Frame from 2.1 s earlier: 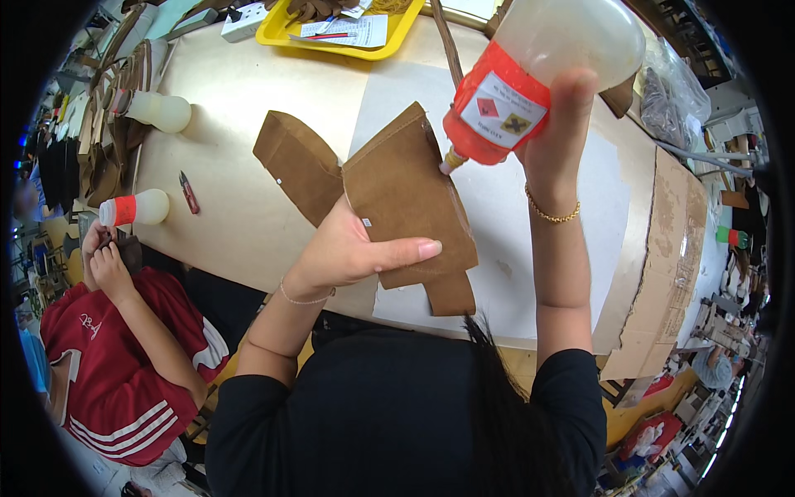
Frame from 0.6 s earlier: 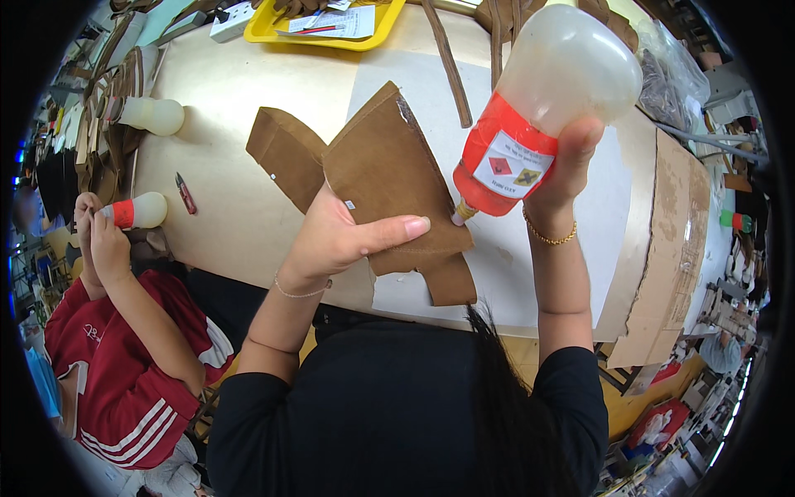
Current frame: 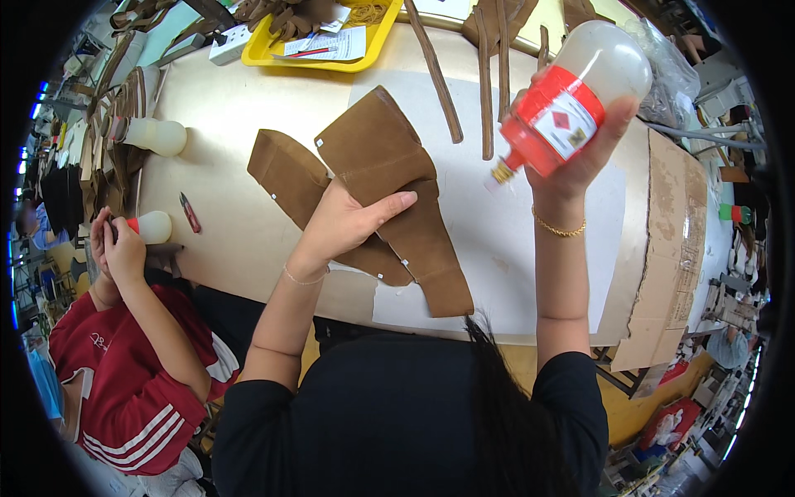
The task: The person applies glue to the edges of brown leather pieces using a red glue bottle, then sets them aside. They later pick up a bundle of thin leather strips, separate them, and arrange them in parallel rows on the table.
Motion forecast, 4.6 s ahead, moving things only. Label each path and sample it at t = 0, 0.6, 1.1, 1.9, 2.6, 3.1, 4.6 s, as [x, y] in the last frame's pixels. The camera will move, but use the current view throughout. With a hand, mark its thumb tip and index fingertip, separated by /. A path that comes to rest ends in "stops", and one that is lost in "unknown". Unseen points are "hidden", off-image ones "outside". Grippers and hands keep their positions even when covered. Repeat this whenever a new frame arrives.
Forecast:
glue bottle with red tape and hazard label: [574, 99] [494, 59] [495, 88] [508, 109] [556, 101] [533, 100] [525, 137]
brown leather shoe piece: [393, 186] [401, 212] [397, 209] [398, 207] [405, 215] [406, 203] [397, 201]
left hand: [413, 203]/[402, 159] [415, 228]/[419, 176] [412, 224]/[420, 179] [411, 211]/[416, 170] [370, 197]/[395, 159] [427, 224]/[408, 160] [417, 227]/[406, 161]
right hand: [640, 113]/[545, 69] [536, 47]/[477, 21] [536, 65]/[487, 46] [539, 102]/[489, 63] [622, 98]/[535, 71] [534, 131]/[530, 61] [554, 140]/[515, 93]

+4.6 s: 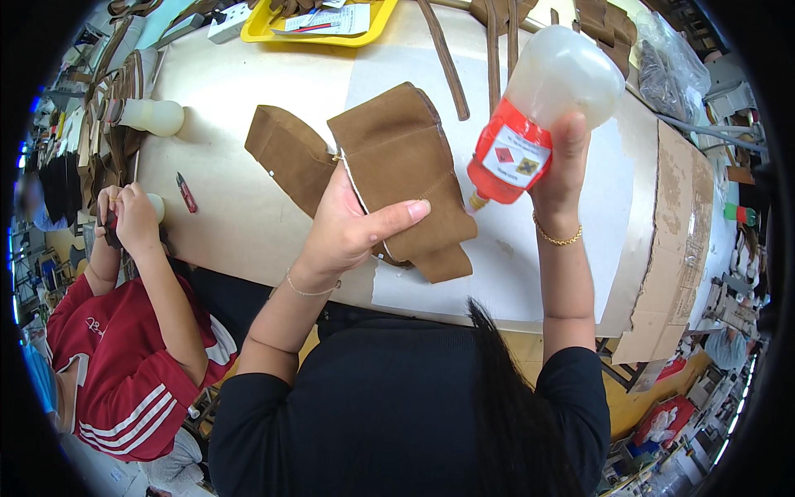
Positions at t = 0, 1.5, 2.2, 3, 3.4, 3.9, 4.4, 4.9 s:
glue bottle with red tape and hazard label: [539, 114] [512, 50] [539, 122] [546, 128] [568, 170] [583, 80] [583, 70] [528, 66]
brown leather shoe piece: [402, 176] [408, 203] [406, 204] [402, 194] [405, 196] [420, 171] [417, 195] [419, 206]
left hand: [424, 205]/[412, 135] [445, 275]/[443, 199] [444, 275]/[439, 196] [444, 258]/[436, 182] [438, 248]/[427, 174] [444, 240]/[434, 179] [448, 240]/[436, 183] [448, 266]/[437, 184]
right hand: [572, 118]/[529, 69] [556, 33]/[505, 10] [586, 103]/[514, 74] [593, 127]/[527, 84] [635, 171]/[545, 122] [653, 107]/[583, 47] [675, 94]/[590, 15] [596, 46]/outside

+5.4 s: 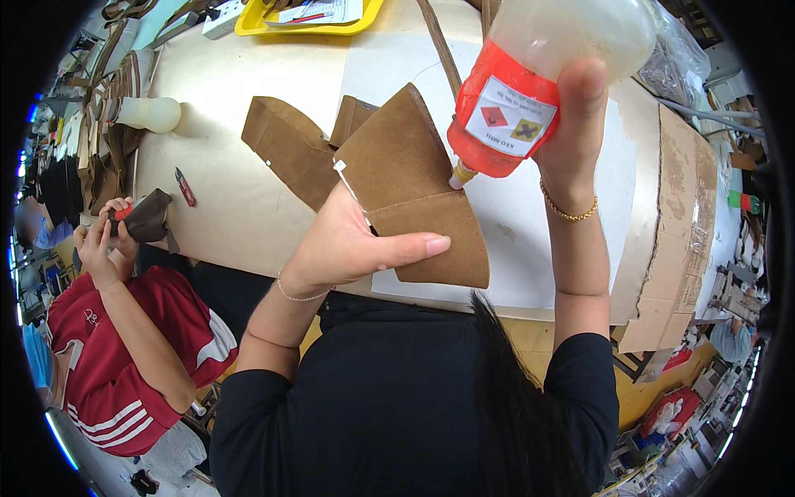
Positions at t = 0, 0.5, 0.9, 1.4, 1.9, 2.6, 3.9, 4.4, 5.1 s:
glue bottle with red tape and hazard label: [534, 82] [631, 135] [642, 201] [654, 229] [654, 242] [643, 217] [617, 170] [605, 162] [608, 136]
brown leather shoe piece: [412, 189] [397, 193] [373, 120] [674, 77] hidden [679, 75] stops
brown leather shoe piece: [303, 162] [303, 162] [303, 162] [303, 162] [303, 162] [303, 162] [303, 162] [375, 187] [401, 177]
left hand: [447, 240]/[435, 166] [410, 239]/[402, 140] [247, 370]/outside unknown
right hand: [599, 76]/[537, 17] [675, 153]/[608, 107] [669, 216]/[640, 182] [677, 246]/[656, 213] [673, 259]/[653, 224] [668, 235]/[646, 203] [653, 183]/[618, 150] [642, 172]/[594, 141] [651, 145]/[588, 107]

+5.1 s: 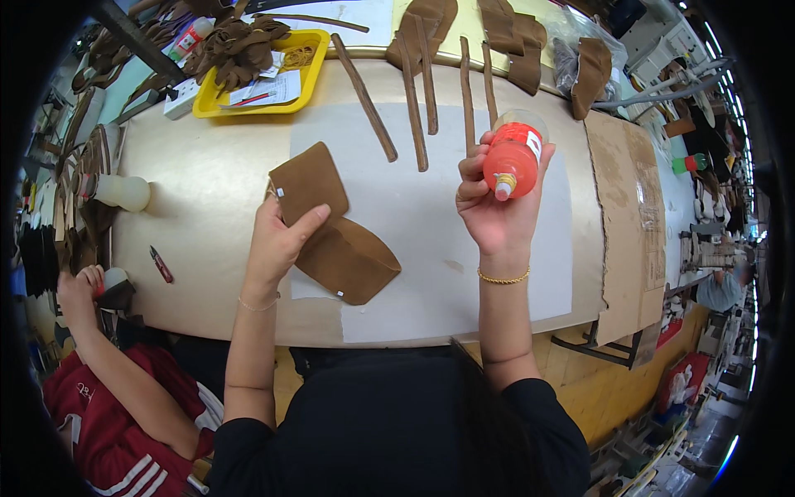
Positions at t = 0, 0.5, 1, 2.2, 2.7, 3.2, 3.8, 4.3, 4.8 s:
glue bottle with red tape and hazard label: [514, 154] [515, 142] [519, 146] hidden [519, 144] [514, 138] [536, 95] [557, 105] [526, 90]
brown leather shoe piece: [325, 224] [348, 232] [356, 239] [359, 245] [359, 246] [363, 248] [369, 240] [378, 239] [381, 237]
left hand: [324, 210]/[318, 183] [364, 265]/[359, 212] [370, 275]/[363, 219] [375, 285]/[365, 224] [376, 285]/[367, 223] [379, 284]/[373, 225] [390, 270]/[381, 216] [397, 269]/[386, 217] [399, 267]/[388, 221]
right hand: [557, 148]/[490, 134] [557, 133]/[491, 117] [560, 133]/[495, 118] unknown

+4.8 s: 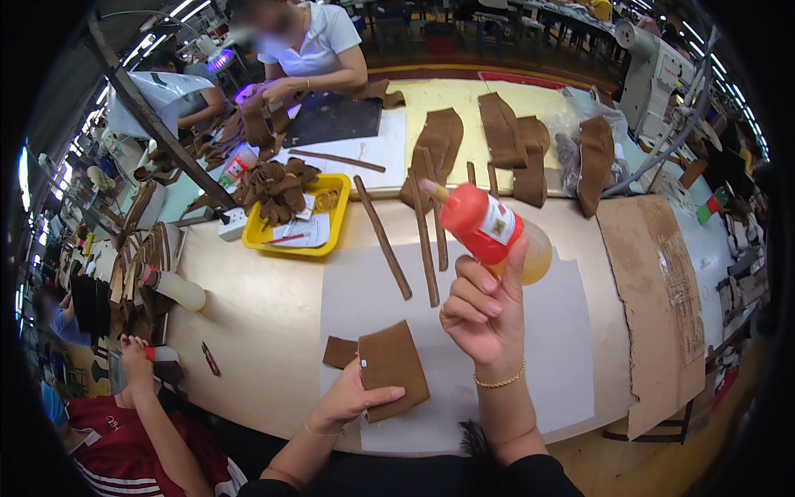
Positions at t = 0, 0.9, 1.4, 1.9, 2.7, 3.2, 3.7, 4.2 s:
glue bottle with red tape and hazard label: [494, 231] [488, 291] [512, 291] [491, 283] [432, 246] [419, 269] [433, 256] [444, 302]
brown leather shoe piece: [389, 368] [389, 368] [384, 364] [365, 365] [359, 381] [360, 381] [358, 382] [352, 377]
left hand: [402, 392]/[399, 353] [403, 387]/[399, 346] [399, 384]/[395, 343] [386, 401]/[376, 343] [377, 428]/[376, 363] [379, 428]/[380, 367] [377, 428]/[376, 366] [372, 422]/[366, 361]
right hand: [529, 237]/[491, 274] [455, 290]/[506, 277] [455, 319]/[510, 239] [491, 326]/[488, 228] [438, 265]/[432, 207] [424, 288]/[424, 221] [445, 271]/[429, 213] [446, 332]/[446, 250]

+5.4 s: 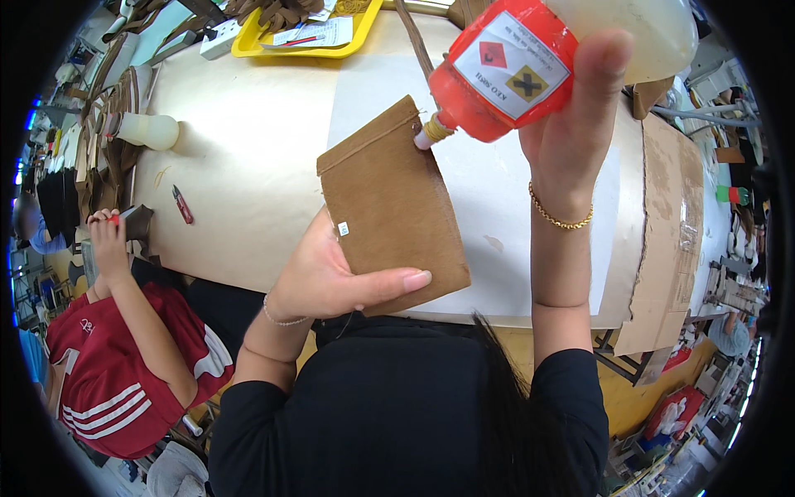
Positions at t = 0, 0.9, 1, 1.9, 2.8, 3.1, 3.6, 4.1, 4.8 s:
glue bottle with red tape and hazard label: [553, 50] [608, 105] [599, 94] [497, 33] [542, 74] [516, 54] [552, 84] [530, 45] [555, 93]
brown leather shoe piece: [393, 206] [378, 162] [375, 160] [378, 207] [375, 216] [372, 208] [377, 208] [380, 211] [374, 206]
left hand: [422, 281]/[402, 180] [409, 205]/[398, 158] [405, 196]/[394, 155] [411, 263]/[402, 180] [407, 273]/[399, 189] [406, 266]/[394, 182] [412, 257]/[401, 178] [413, 268]/[401, 184] [410, 255]/[400, 181]
right hand: [642, 49]/outside [679, 125]/[575, 60] [664, 104]/[580, 47] [555, 4]/outside [625, 91]/[514, 23] [608, 27]/outside [635, 94]/[532, 42] [635, 55]/outside [611, 87]/[528, 46]

